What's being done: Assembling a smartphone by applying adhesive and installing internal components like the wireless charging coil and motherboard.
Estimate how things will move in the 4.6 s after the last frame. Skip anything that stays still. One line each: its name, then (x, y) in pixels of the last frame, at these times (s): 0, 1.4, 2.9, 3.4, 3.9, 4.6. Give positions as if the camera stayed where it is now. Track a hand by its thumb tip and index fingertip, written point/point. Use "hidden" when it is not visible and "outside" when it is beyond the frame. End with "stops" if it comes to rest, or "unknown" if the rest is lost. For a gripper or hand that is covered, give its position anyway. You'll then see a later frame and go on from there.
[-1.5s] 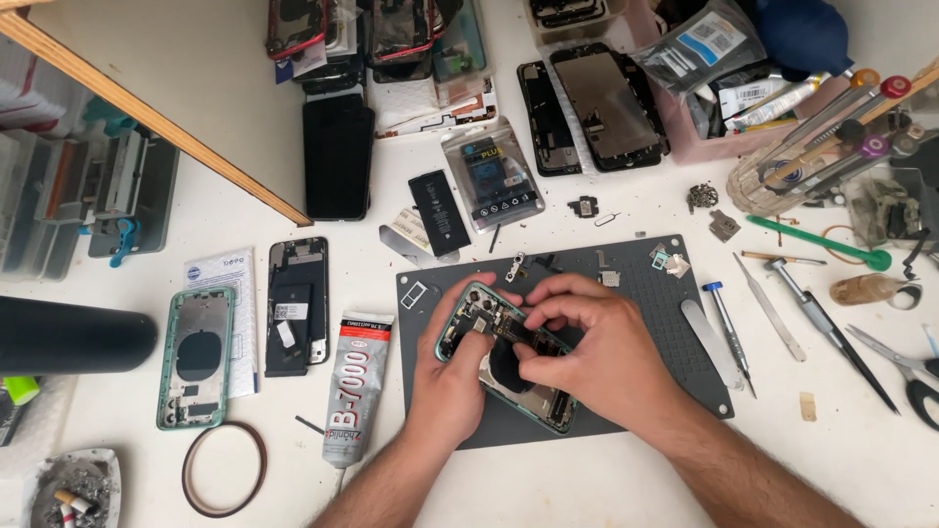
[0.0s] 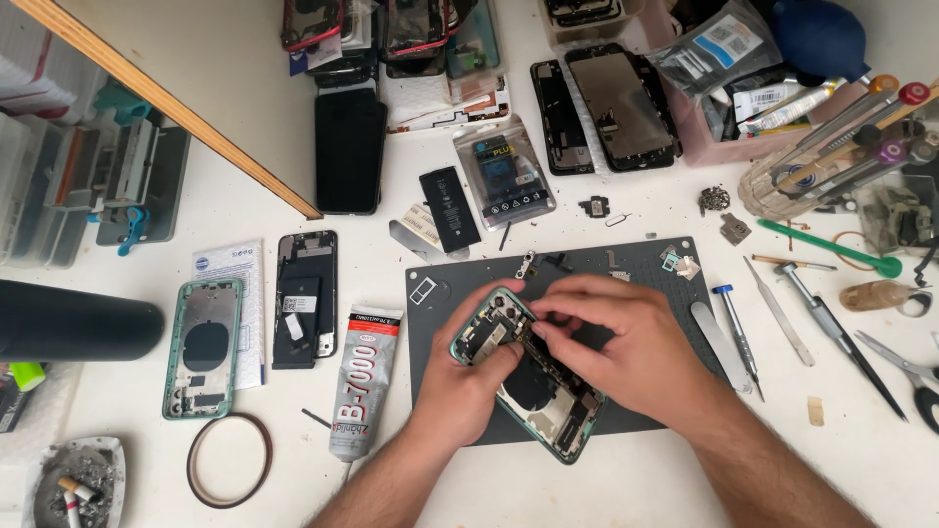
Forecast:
green phone housing with internal components: (528, 375) (523, 358) (520, 349) (518, 344) (522, 344) (528, 341)
phone motherboard: (553, 356) (549, 345) (542, 336) (544, 331) stops
left hand: (516, 343)/(524, 289) (513, 333)/(518, 280) (459, 322)/(500, 279) (462, 312)/(498, 266) (458, 313)/(500, 275) (454, 315)/(494, 265)
right hand: (539, 326)/(532, 308) (537, 354)/(544, 335) (531, 347)/(536, 326) (531, 342)/(537, 321) (532, 340)/(541, 322) (533, 334)/(542, 314)

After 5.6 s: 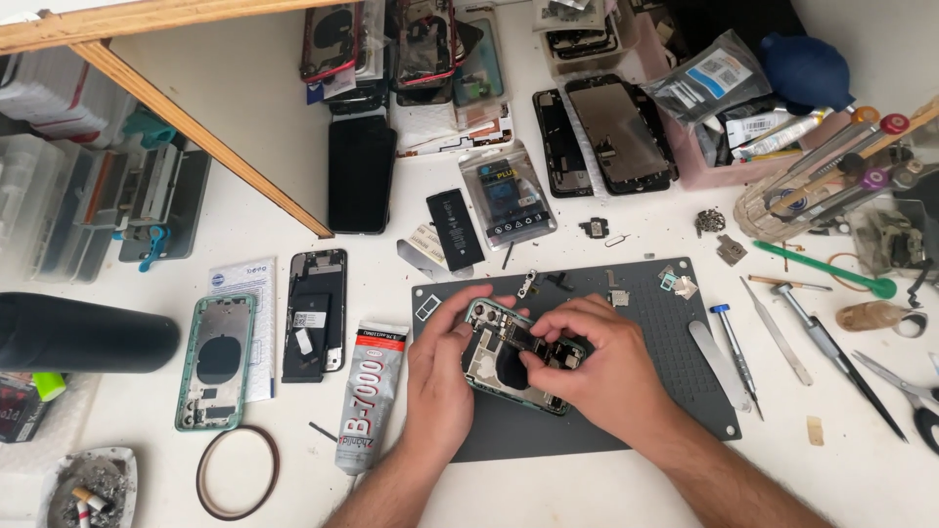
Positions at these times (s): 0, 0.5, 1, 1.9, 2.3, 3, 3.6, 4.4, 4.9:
green phone housing with internal components: (525, 359) (523, 359) (521, 362) (546, 409) (544, 404) (553, 420) (543, 422) stops
phone motherboard: (544, 349) (542, 351) (536, 361) (598, 295) (595, 295) (585, 350) (565, 352) stops
left hand: (460, 330)/(495, 292) (459, 330)/(495, 292) (459, 335)/(490, 296) (462, 322)/(517, 318) (463, 322)/(517, 317) (510, 371)/(523, 319) (502, 371)/(524, 320) (504, 373)/(528, 323) (504, 375)/(531, 321)
right hand: (528, 358)/(532, 337) (528, 363)/(532, 341) (527, 379)/(532, 352) (605, 305)/(586, 295) (602, 302)/(582, 288) (578, 365)/(577, 342) (556, 370)/(534, 364) (547, 377)/(525, 367) (554, 363)/(534, 356)

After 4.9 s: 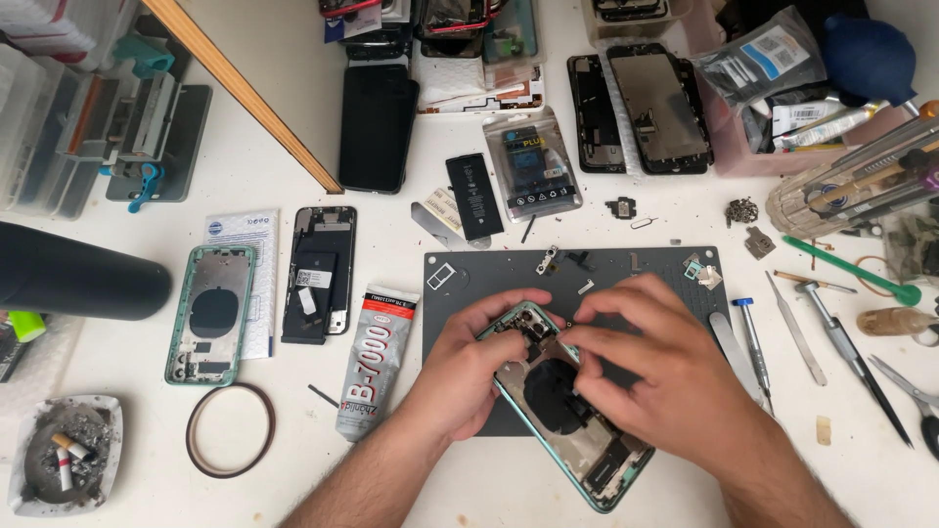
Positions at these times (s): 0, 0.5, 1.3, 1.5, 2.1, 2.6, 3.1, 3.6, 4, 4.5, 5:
green phone housing with internal components: (563, 405) (565, 429) (571, 420) (569, 408) (559, 379) (551, 377) (551, 380) (549, 391) (548, 394) (550, 400) (552, 384)
left hand: (523, 353)/(553, 300) (515, 335)/(560, 323) (536, 371)/(560, 314) (535, 367)/(560, 304) (545, 334)/(536, 291) (545, 342)/(539, 303) (549, 351)/(543, 311) (542, 341)/(538, 303) (536, 338)/(538, 301) (533, 337)/(539, 304) (542, 332)/(538, 299)
right hand: (582, 346)/(562, 336) (557, 368)/(551, 353) (581, 353)/(568, 319) (572, 359)/(556, 327) (570, 342)/(567, 307) (579, 334)/(572, 314) (579, 343)/(574, 330) (567, 340)/(559, 328) (563, 340)/(554, 332) (568, 342)/(554, 315) (573, 334)/(566, 307)

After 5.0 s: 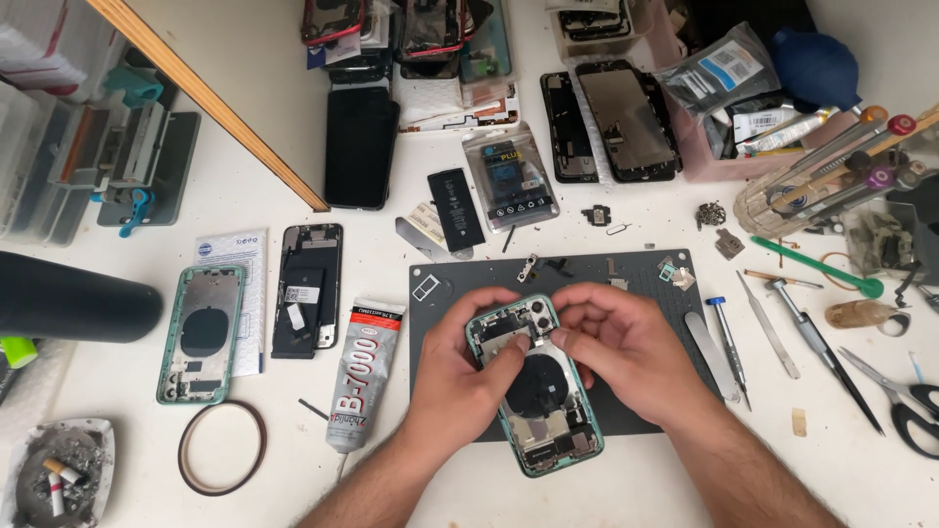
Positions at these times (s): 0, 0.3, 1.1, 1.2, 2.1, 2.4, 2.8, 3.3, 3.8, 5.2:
green phone housing with internal components: (534, 386) (527, 375) (518, 350) (520, 350) (520, 359) stops
phone motherboard: hidden hidden (592, 343) (593, 344) (559, 332) (548, 340) (616, 285) (558, 334) (536, 345) (535, 342)
left hand: (523, 336)/(518, 304) (523, 335)/(523, 339) (482, 308)/(492, 287) (468, 298)/(497, 294) (449, 337)/(495, 304) (460, 330)/(492, 317) (460, 321)/(484, 315) (464, 328)/(481, 314) (468, 331)/(488, 317) (469, 330)/(489, 317)
right hand: (553, 337)/(545, 312) (560, 334)/(552, 305) (579, 351)/(570, 322) (577, 352)/(570, 329) (559, 344)/(558, 321) (546, 348)/(548, 326) (616, 316)/(618, 286) (560, 354)/(554, 325) (537, 354)/(533, 331) (532, 354)/(527, 331)

